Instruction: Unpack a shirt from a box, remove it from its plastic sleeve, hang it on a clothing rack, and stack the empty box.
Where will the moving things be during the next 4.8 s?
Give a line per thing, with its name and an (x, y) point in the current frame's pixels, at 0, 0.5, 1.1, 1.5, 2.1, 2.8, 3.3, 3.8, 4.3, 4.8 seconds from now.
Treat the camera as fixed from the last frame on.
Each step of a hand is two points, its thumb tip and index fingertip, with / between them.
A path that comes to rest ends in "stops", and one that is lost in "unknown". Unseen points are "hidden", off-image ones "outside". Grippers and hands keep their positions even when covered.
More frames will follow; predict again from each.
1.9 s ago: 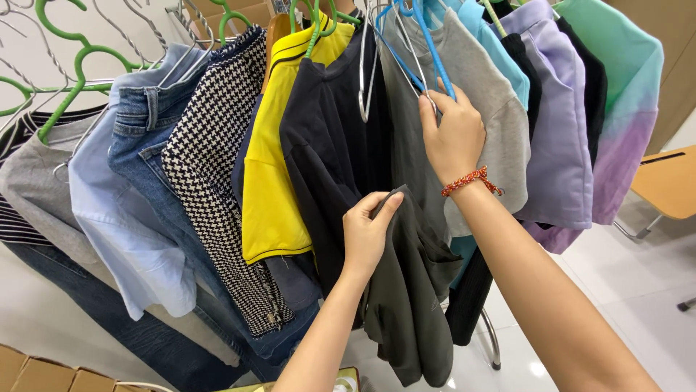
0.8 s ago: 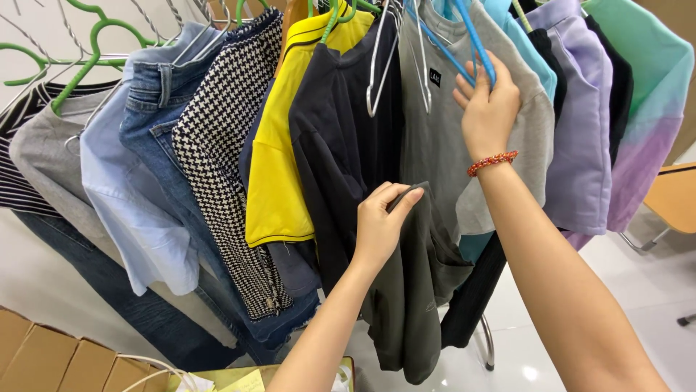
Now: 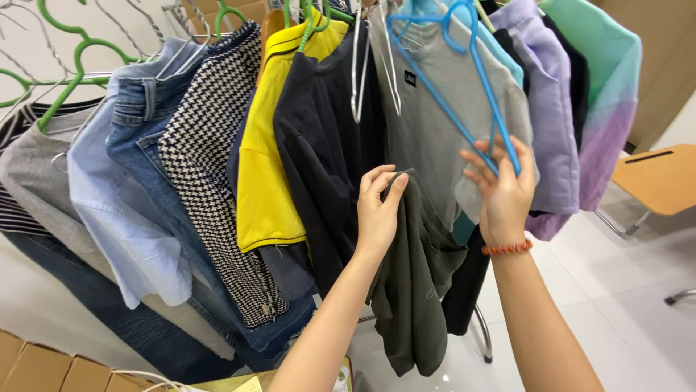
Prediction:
dark olive T-shirt: (415, 272) (443, 286) (489, 317) (487, 331) (455, 311) (457, 309) (446, 319) (445, 311) (484, 320) (497, 331)
blue plastic hanger: (462, 82) (465, 168) (528, 218) (536, 242) (523, 233) (657, 218) (513, 249) (493, 261) (510, 277) (487, 281)
left hand: (404, 175)/(406, 181) (438, 188)/(441, 189) (501, 221)/(503, 232) (515, 247)/(513, 255) (490, 235)/(487, 235) (465, 222)/(464, 229) (461, 239)/(466, 237) (393, 231)/(399, 230) (413, 250)/(416, 250) (423, 265)/(426, 262)
right hand: (508, 156)/(501, 137) (527, 256)/(526, 237) (559, 332)/(560, 305) (621, 269)/(585, 250) (623, 239)/(590, 231) outside (564, 249)/(556, 260) (547, 257)/(547, 266) (525, 257)/(520, 263) (482, 248)/(481, 250)

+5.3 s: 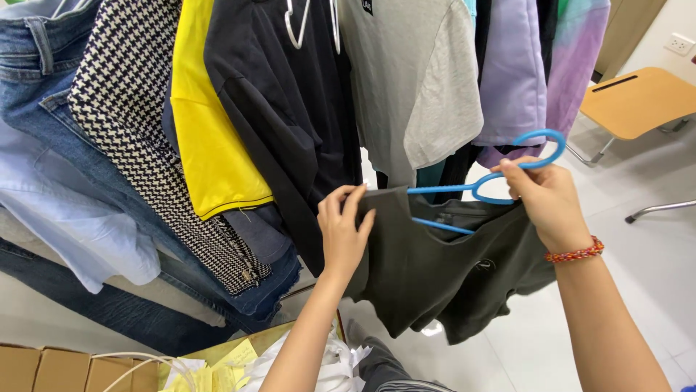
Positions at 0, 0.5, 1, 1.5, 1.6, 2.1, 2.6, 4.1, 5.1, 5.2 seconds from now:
dark olive T-shirt: (451, 264) (452, 262) (477, 267) (448, 269) (440, 268) (425, 258) (419, 257) outside (337, 186) (337, 186)
blue plastic hanger: (478, 201) (489, 211) (487, 215) (452, 224) (434, 217) (397, 208) (414, 204) outside hidden hidden
left hand: (370, 211)/(364, 186) (328, 209)/(340, 206) (394, 222)/(393, 217) (406, 223)/(406, 218) (390, 217)/(387, 215) (357, 208)/(352, 208) (374, 199)/(366, 199) (381, 114)/(380, 79) (333, 318)/(333, 303) (319, 360)/(320, 343)
right hand: (503, 162)/(493, 172) (510, 171)/(501, 183) (497, 176)/(490, 188) (471, 213)/(471, 201) (491, 238)/(494, 203) (544, 248)/(541, 251) (513, 237)/(508, 237) outside (373, 245)/(370, 245) (354, 277)/(344, 274)

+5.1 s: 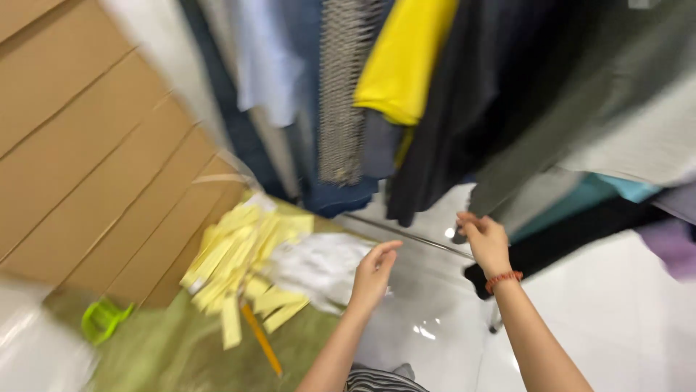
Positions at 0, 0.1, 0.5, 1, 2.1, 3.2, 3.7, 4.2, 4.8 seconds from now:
left hand: (392, 252)/(400, 241) (361, 272)/(369, 262) outside outside outside outside outside outside outside
right hand: (464, 223)/(460, 222) (427, 236)/(420, 227) (245, 391)/outside outside outside outside outside outside outside

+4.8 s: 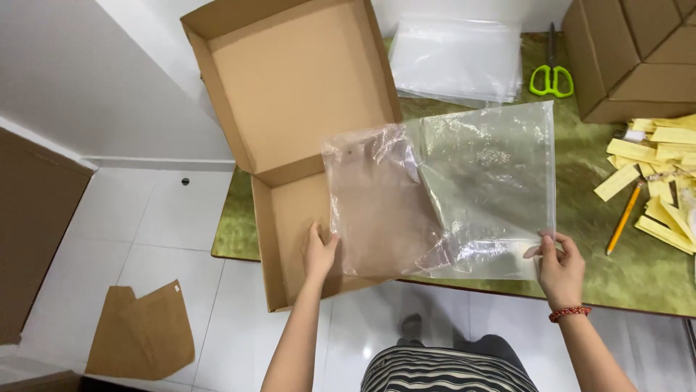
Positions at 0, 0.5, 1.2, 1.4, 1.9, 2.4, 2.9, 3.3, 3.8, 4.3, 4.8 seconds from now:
clear plastic sleeve: (440, 194) (462, 222) (478, 259) (483, 272) (495, 283) (489, 282) (486, 284) (481, 279) (472, 285) (477, 287) (481, 277)
left hand: (335, 234)/(316, 222) (349, 220)/(347, 227) (499, 366)/(510, 386) (497, 371)/outside (513, 381)/outside (511, 382)/outside (509, 387)/outside (506, 384)/outside outside outside (426, 335)/(402, 328)
right hand: (546, 238)/(539, 236) (580, 278)/(575, 282) (526, 350)/(518, 358) (530, 371)/(534, 388) outside (520, 385)/outside (517, 383)/outside (512, 381)/outside (562, 337)/(566, 357) (598, 310)/(590, 328) (609, 307)/(604, 326)

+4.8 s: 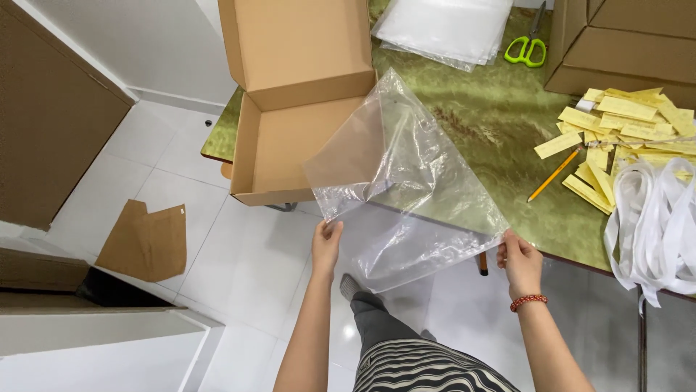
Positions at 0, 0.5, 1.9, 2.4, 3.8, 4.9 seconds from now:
clear plastic sleeve: (402, 187) (384, 197) (416, 195) (419, 193) (354, 170) (441, 190)
left hand: (342, 221)/(330, 221) (326, 224)/(331, 223) (315, 191)/(322, 187) (328, 195)/(309, 160) (299, 216)/(301, 215) (385, 206)/(388, 192)
right hand: (507, 230)/(498, 246) (465, 202)/(465, 191) (537, 149)/(523, 155) (521, 164)/(536, 127) (424, 154)/(426, 163) (504, 233)/(504, 226)

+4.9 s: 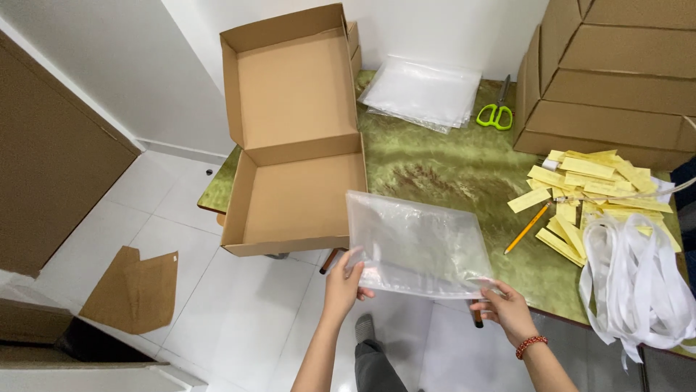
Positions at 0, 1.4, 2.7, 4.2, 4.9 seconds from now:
clear plastic sleeve: (416, 247) (414, 90) (426, 91) stops
left hand: (361, 264)/(365, 249) (399, 110)/(393, 116) (404, 103)/(396, 110) (323, 243)/(318, 237) (320, 229)/(314, 229)
right hand: (480, 289)/(481, 281) (441, 108)/(448, 118) (460, 106)/(463, 116) (389, 148)/(389, 150) (357, 99)/(363, 109)

